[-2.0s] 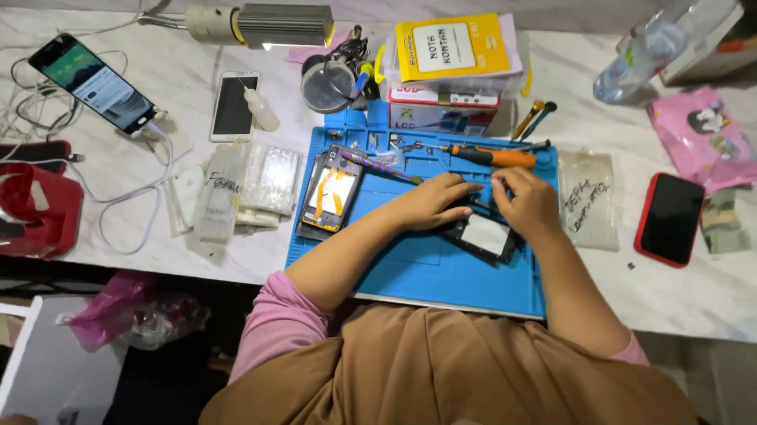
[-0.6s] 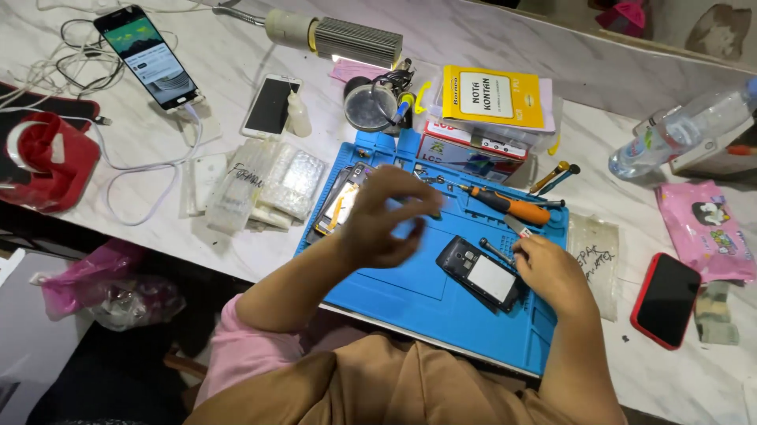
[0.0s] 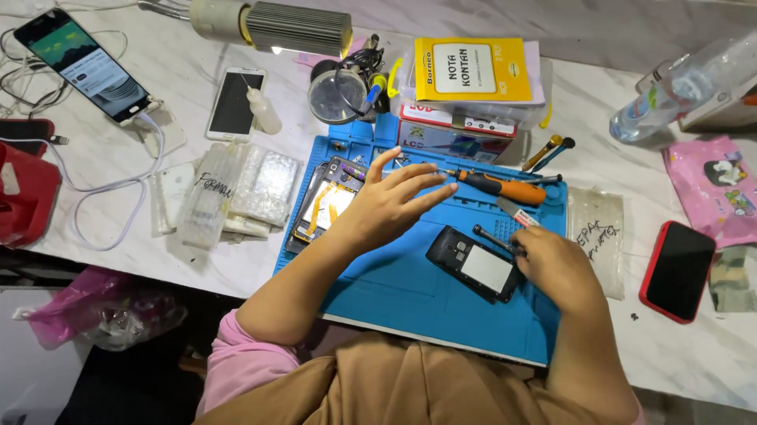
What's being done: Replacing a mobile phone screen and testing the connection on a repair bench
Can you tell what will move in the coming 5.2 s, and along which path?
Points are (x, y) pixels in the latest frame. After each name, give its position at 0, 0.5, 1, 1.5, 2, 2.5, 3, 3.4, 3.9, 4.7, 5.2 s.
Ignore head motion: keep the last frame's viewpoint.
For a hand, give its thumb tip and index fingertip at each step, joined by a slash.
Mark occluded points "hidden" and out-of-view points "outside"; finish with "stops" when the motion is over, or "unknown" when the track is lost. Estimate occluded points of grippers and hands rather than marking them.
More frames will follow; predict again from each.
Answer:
black phone body with white battery bay: (475, 264) (479, 265) (478, 264) (470, 262) (464, 259) (462, 259) (462, 257) (461, 258) (462, 260) (463, 261) (462, 276)
slim dark precision screwdriver: (497, 241) (521, 216) (520, 214) (498, 219) (493, 218) (488, 219) (483, 223) (482, 223) (483, 221) (487, 220) (486, 231)
left hand: (430, 194)/(454, 188) (437, 285)/(476, 235) (437, 264)/(473, 221) (428, 265)/(445, 224) (421, 259)/(434, 222) (420, 259)/(432, 222) (422, 260)/(434, 223) (422, 260)/(435, 223) (434, 267)/(446, 227) (433, 270)/(440, 231) (432, 284)/(442, 241)
right hand: (520, 259)/(515, 244) (527, 224)/(530, 217) (502, 213)/(508, 201) (479, 230)/(523, 204) (477, 229)/(510, 208) (473, 229)/(504, 207) (471, 232)/(498, 214) (472, 231)/(495, 214) (475, 227)/(492, 210) (474, 226)/(498, 208) (472, 242)/(494, 218)

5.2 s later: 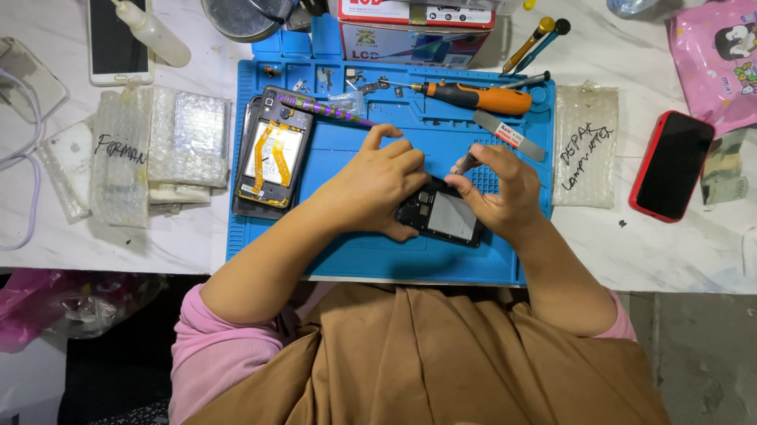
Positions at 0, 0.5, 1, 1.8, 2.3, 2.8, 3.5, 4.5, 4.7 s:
black phone body with white battery bay: (441, 215) (441, 235) (441, 209) (426, 237) (426, 219) stops
black phone back cover: (439, 187) (432, 181) (436, 171) (431, 183) (429, 160) (451, 158) (432, 156) stops
slim dark precision screwdriver: (465, 163) (448, 185) (457, 162) (450, 202) (440, 193) (432, 189) (428, 187) (434, 179) (441, 170)
left hand: (409, 231)/(414, 181) (401, 248)/(416, 201) (409, 227)/(415, 176) (428, 149)/(421, 150) (401, 125)/(393, 133) (406, 134)/(411, 141) (407, 158)/(400, 149) (408, 232)/(406, 180) (415, 193)/(416, 176)
right hand: (449, 177)/(473, 146) (438, 198)/(450, 170) (442, 175)/(466, 149) (429, 209)/(438, 191) (426, 199)/(442, 191) (423, 195)/(430, 187) (423, 194)/(427, 178) (429, 186)/(436, 164) (432, 182)/(443, 153)

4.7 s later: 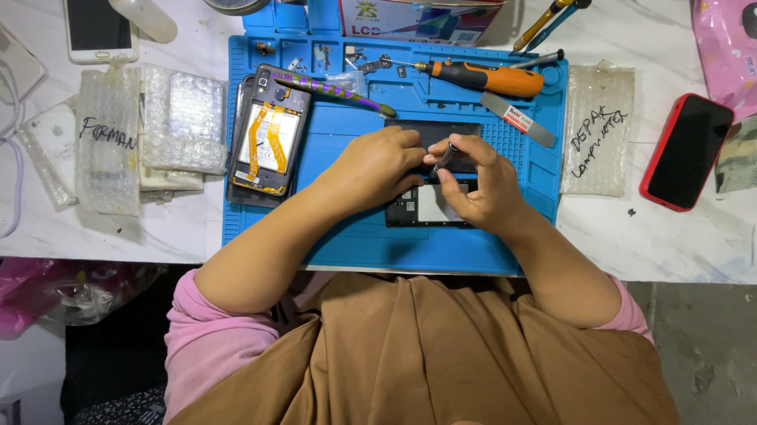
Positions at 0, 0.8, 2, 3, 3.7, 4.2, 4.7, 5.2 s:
slim dark precision screwdriver: (445, 158) (442, 157) (440, 162) (442, 155) (459, 151) (477, 146) (477, 148) (471, 163)
left hand: (417, 182)/(418, 163) (418, 185)/(412, 178) (418, 182)/(416, 177) (419, 184)/(413, 179) (423, 177)/(418, 173) (429, 202)/(426, 170) (422, 228)/(437, 180) (414, 223)/(428, 181)
right hand: (435, 170)/(447, 140) (436, 165)/(448, 137) (433, 172)/(445, 151) (439, 164)/(454, 137) (451, 160)/(479, 132) (465, 151)/(488, 128) (462, 153)/(488, 132) (458, 172)/(482, 156)

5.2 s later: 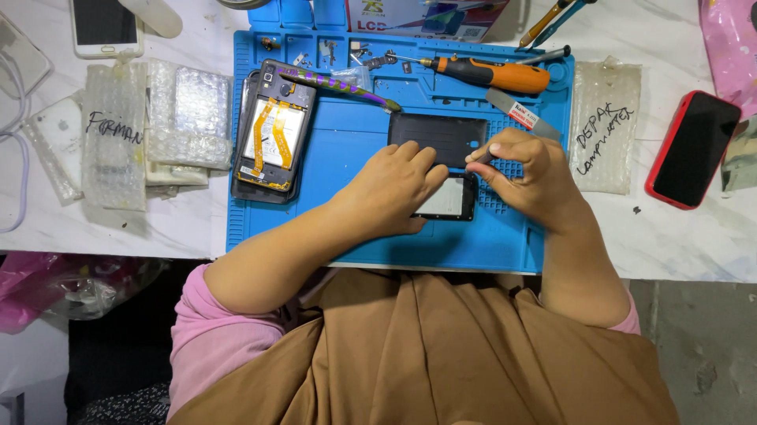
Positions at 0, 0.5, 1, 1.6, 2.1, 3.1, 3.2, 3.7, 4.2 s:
slim dark precision screwdriver: (479, 157) (472, 154) (469, 155) (468, 151) (469, 149) (476, 139) (472, 145) (478, 139) (478, 131)
left hand: (419, 218)/(434, 176) (419, 219)/(430, 175) (419, 220)/(432, 173) (420, 221)/(434, 171) (419, 221)/(433, 171) (419, 222)/(433, 171) (419, 222)/(433, 171) (419, 221)/(432, 172) (436, 206)/(436, 162)
right hand: (465, 166)/(490, 150) (461, 162)/(473, 144) (461, 168)/(471, 153) (457, 163)/(465, 143) (452, 168)/(468, 133) (472, 150)/(480, 120) (458, 159)/(475, 125) (466, 152)/(480, 119) (477, 140)/(491, 104)

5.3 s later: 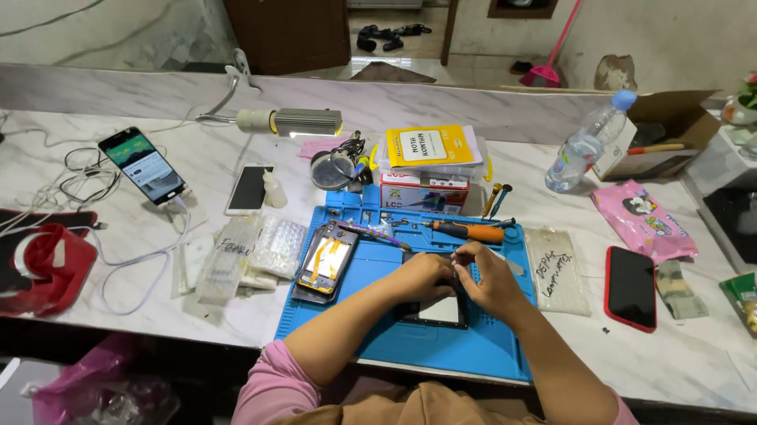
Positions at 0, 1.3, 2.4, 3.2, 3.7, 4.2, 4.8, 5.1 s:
black phone back cover: (431, 262) (431, 262) (441, 257) (439, 244) stops
slim dark precision screwdriver: (457, 261) (468, 259) (478, 251) (468, 255) (466, 255) (463, 258) stops
left hand: (453, 294)/(447, 287) (452, 293)/(451, 285) (435, 256)/(427, 258) (455, 283)/(454, 270) (457, 283)/(455, 279) (462, 280)/(454, 278) (464, 287)/(458, 280) (460, 288)/(461, 281)
right hand: (453, 267)/(456, 252) (464, 256)/(471, 247) (470, 249)/(476, 245) (459, 253)/(467, 250) (457, 254)/(465, 252) (459, 255)/(465, 261) (463, 261)/(468, 272) (460, 263)/(469, 270)

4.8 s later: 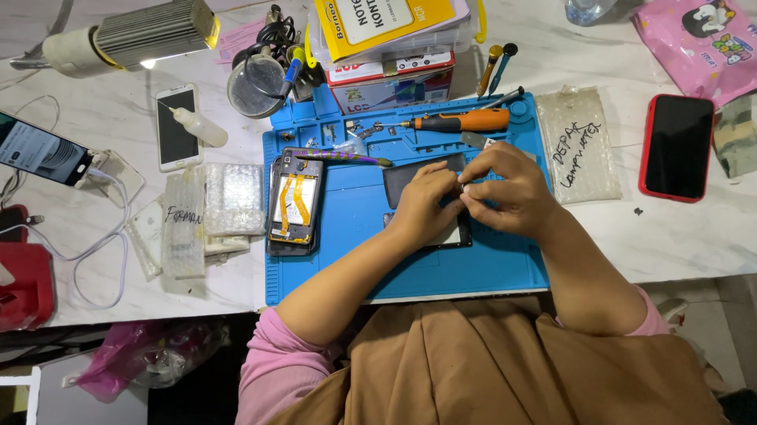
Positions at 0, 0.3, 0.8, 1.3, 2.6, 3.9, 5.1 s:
black phone body with white battery bay: (432, 231) (433, 231) (433, 232) (432, 232) (430, 232) (432, 231) (415, 230)
slim dark precision screwdriver: (461, 189) (460, 190) (463, 182) (455, 187) (452, 181) (457, 179) (434, 228)
left hand: (468, 200)/(458, 195) (463, 201)/(462, 194) (459, 199)/(469, 196) (460, 198)/(456, 192) (457, 197)/(467, 191) (459, 210)/(453, 204) (425, 192)/(419, 189)
right hand: (459, 191)/(469, 202) (455, 191)/(470, 198) (459, 184)/(472, 190) (451, 187)/(463, 191) (447, 185)/(455, 184) (454, 178)/(451, 168) (419, 237)/(431, 227)

